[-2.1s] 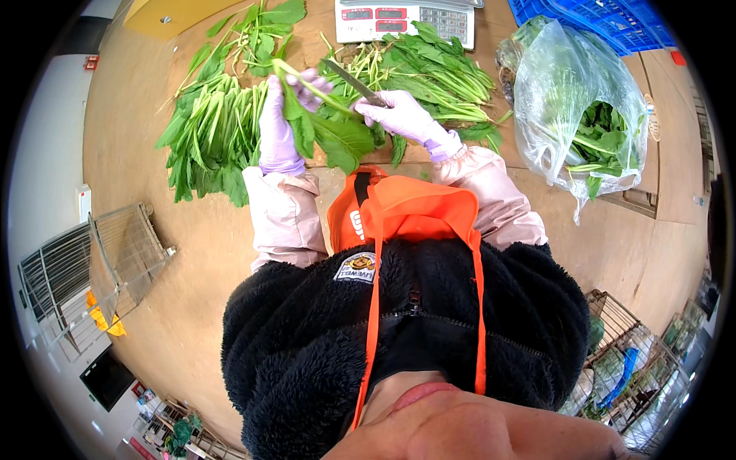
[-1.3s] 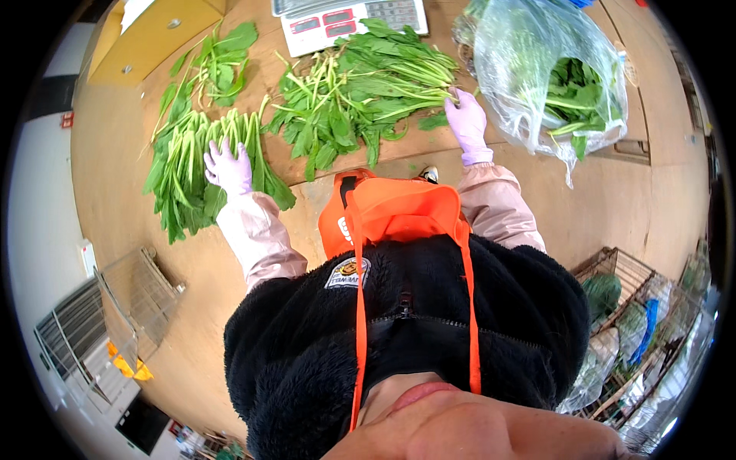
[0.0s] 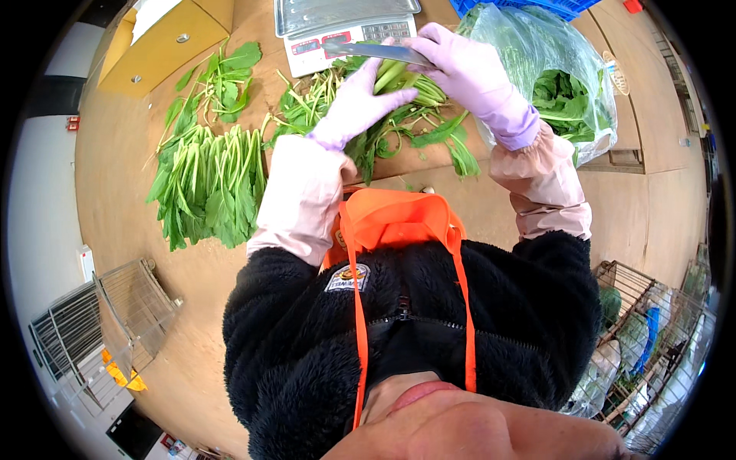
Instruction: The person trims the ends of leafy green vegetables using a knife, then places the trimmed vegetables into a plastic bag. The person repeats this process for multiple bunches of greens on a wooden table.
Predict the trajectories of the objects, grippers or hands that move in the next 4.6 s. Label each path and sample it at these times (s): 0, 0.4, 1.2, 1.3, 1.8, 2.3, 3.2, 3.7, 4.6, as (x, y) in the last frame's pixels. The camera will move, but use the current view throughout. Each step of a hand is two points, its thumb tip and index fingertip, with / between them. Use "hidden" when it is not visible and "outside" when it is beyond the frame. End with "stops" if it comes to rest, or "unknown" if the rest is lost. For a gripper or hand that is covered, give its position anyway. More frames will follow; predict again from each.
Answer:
knife with wooden handle: (389, 53) (429, 59) (447, 93) (434, 95) (350, 110) (325, 107) (349, 75) (344, 99) hidden
bunch of leafy greens: (379, 92) (362, 96) (296, 126) (306, 134) (317, 153) (313, 163) (305, 160) (209, 186) hidden
bunch of leafy greens: hidden hidden (392, 134) (381, 135) (381, 155) (381, 155) (381, 155) (381, 155) (402, 142)
left hand: (403, 88)/(387, 55) (369, 63)/(372, 59) (306, 96)/(296, 79) (320, 109)/(309, 96) (338, 126)/(328, 113) (332, 137)/(334, 131) (283, 128)/(290, 108) (219, 153)/(201, 138) (243, 175)/(215, 167)
right hand: (418, 64)/(412, 45) (398, 86)/(414, 65) (437, 109)/(440, 110) (411, 112)/(411, 108) (361, 121)/(359, 113) (339, 122)/(339, 124) (330, 84)/(328, 86) (349, 119)/(352, 123) (436, 119)/(449, 104)

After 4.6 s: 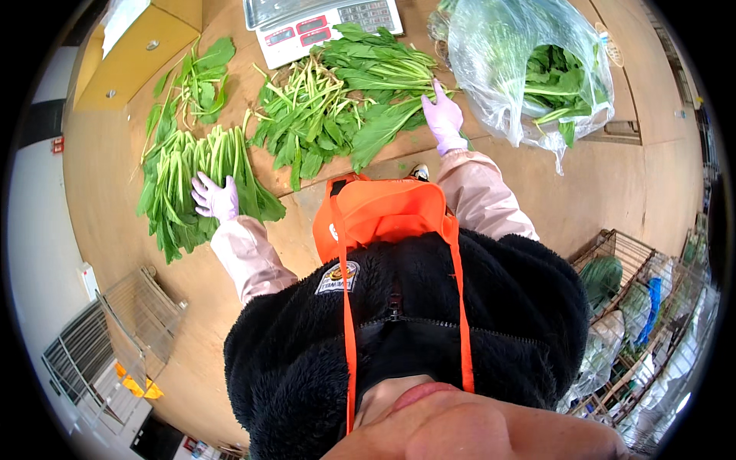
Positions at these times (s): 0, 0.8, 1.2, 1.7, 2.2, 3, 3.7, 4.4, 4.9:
knife with wooden handle: hidden (406, 66) (382, 67) (345, 79) (323, 88) (385, 98) (396, 79) (413, 53) (379, 82)
bunch of leafy greens: (389, 124) (350, 97) (292, 82) (297, 114) (291, 134) hidden hidden hidden hidden
bunch of leafy greens: hidden hidden hidden hidden hidden hidden (375, 67) (367, 76) (334, 93)
left hand: (229, 178)/(199, 174) (365, 93)/(361, 66) (310, 74)/(297, 64) (312, 112)/(297, 97) (302, 135)/(311, 122) (218, 163)/(193, 157) (257, 140)/(238, 126) (375, 89)/(385, 52) (345, 96)/(340, 71)
right hand: (422, 97)/(435, 81) (365, 89)/(379, 51) (367, 84)/(361, 55) (354, 96)/(348, 78) (340, 112)/(341, 118) (388, 113)/(401, 115) (414, 92)/(420, 85) (413, 79)/(414, 56) (378, 97)/(381, 97)

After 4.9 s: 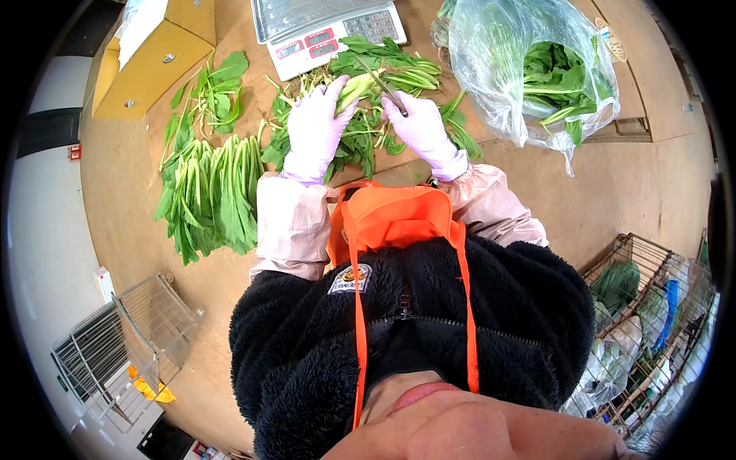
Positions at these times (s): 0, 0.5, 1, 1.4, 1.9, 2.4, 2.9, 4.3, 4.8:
knife with wooden handle: (385, 89) (359, 72) (340, 58) (369, 86) (386, 99) (368, 105) hidden (370, 90) (374, 83)
bunch of leafy greens: (343, 100) (341, 110) (313, 145) (269, 152) (255, 181) hidden hidden hidden hidden
bunch of leafy greens: hidden hidden hidden hidden hidden hidden (391, 70) (340, 109) (329, 131)
left hand: (352, 102)/(347, 79) (353, 106)/(349, 91) (287, 89)/(318, 86) (245, 110)/(257, 101) (244, 172)/(215, 165) (337, 124)/(325, 103) (339, 112)/(333, 99) (355, 110)/(347, 93) (295, 101)/(318, 84)
right hand: (384, 102)/(388, 103) (364, 97)/(364, 105) (336, 78)/(345, 87) (364, 102)/(381, 103) (388, 108)/(409, 116) (369, 128)/(372, 135) (423, 91)/(428, 81) (379, 107)/(381, 105) (384, 106)/(386, 97)

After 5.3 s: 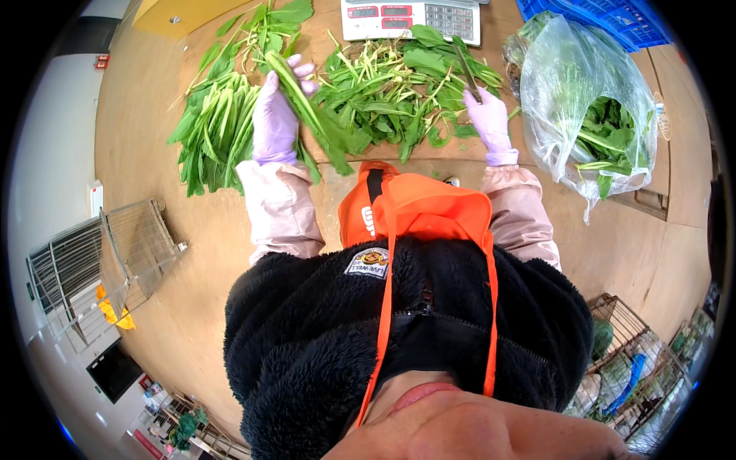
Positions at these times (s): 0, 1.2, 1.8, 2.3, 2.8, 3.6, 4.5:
knife with wooden handle: (468, 74) hidden (483, 84) (439, 75) (459, 71) (437, 53) (428, 59)
bunch of leafy greens: hidden (451, 66) (424, 71) (405, 78) (396, 79) (392, 87) (309, 119)
left hand: (269, 73)/(292, 59) (296, 102)/(277, 84) (428, 81)/(429, 62) (419, 80)/(413, 72) (409, 85)/(416, 61) (411, 87)/(409, 65) (339, 81)/(344, 75)
right hand: (466, 93)/(469, 92) (486, 98)/(493, 90) (467, 79)/(473, 61) (438, 96)/(442, 95) (438, 83)/(435, 91) (425, 75)/(431, 70) (416, 84)/(415, 83)

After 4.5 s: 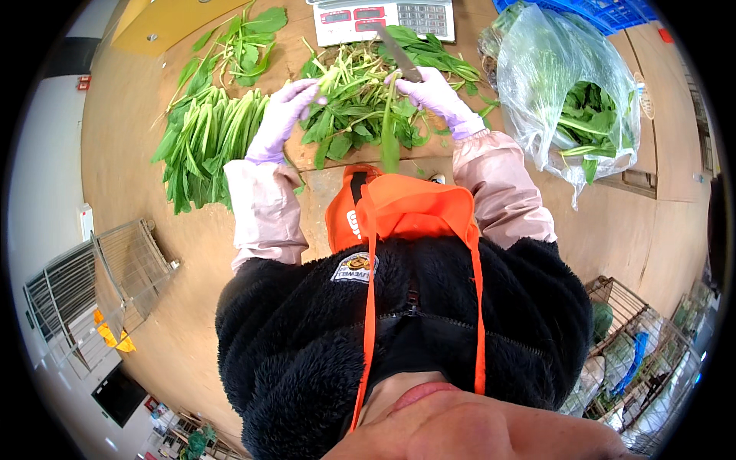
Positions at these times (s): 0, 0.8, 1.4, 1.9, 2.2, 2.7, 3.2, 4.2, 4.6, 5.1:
knife with wooden handle: (401, 59) hidden hidden (467, 63) (454, 54) (429, 71) (436, 53) (469, 66) (482, 71) (455, 53)
bunch of leafy greens: (431, 55) (431, 55) (431, 55) (426, 58) (423, 65) (398, 69) (376, 78) (301, 84) (341, 83) (399, 79)
bunch of leafy greens: hidden hidden hidden hidden hidden hidden (411, 64) (408, 73) (420, 47) hidden
left hand: (314, 88)/(319, 82) (238, 133)/(219, 125) (277, 106)/(264, 93) (340, 92)/(332, 71) (423, 80)/(422, 49) (414, 70)/(409, 51) (392, 68)/(402, 61) (313, 68)/(306, 55) (355, 78)/(358, 60) (409, 83)/(420, 58)
right hand: (391, 85)/(390, 84) (473, 81)/(480, 68) (463, 84)/(472, 79) (459, 82)/(468, 74) (443, 74)/(446, 59) (430, 82)/(433, 78) (426, 73)/(425, 71) (413, 120)/(430, 112) (458, 86)/(461, 81) (442, 75)/(448, 61)

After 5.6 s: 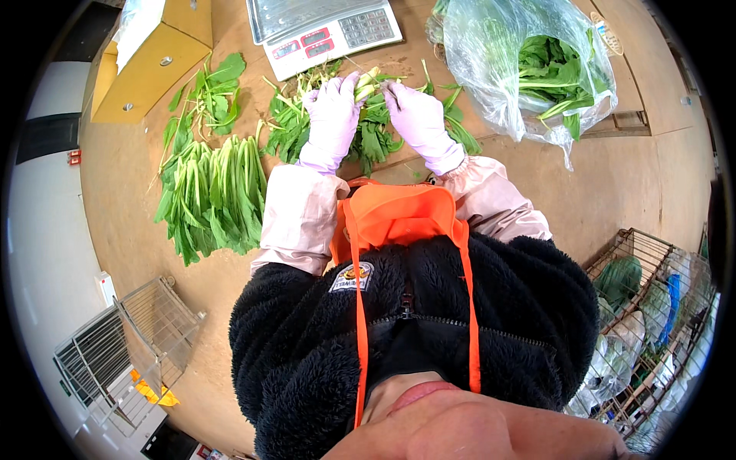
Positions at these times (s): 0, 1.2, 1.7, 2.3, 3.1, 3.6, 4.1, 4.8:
knife with wooden handle: (377, 80) (400, 37) (393, 42) (394, 79) (512, 60) (545, 89) (554, 84) (464, 85)
clear plastic bag of greens: (529, 61) (529, 61) (529, 61) (529, 61) (529, 61) (530, 64) (519, 69) (552, 63)
bunch of leafy greens: (348, 95) (326, 99) (266, 160) (210, 200) hidden hidden hidden hidden
left hand: (359, 96)/(357, 74) (346, 81)/(341, 54) (202, 138)/(218, 109) (218, 168)/(179, 175) (456, 102)/(467, 83) (474, 96)/(466, 75) (470, 65)/(478, 61) (439, 84)/(442, 69)
right hand: (383, 95)/(390, 95) (376, 64)/(381, 58) (376, 70)/(370, 64) (382, 97)/(377, 94) (493, 77)/(479, 63) (552, 120)/(553, 104) (551, 113)/(552, 106) (450, 89)/(438, 89)

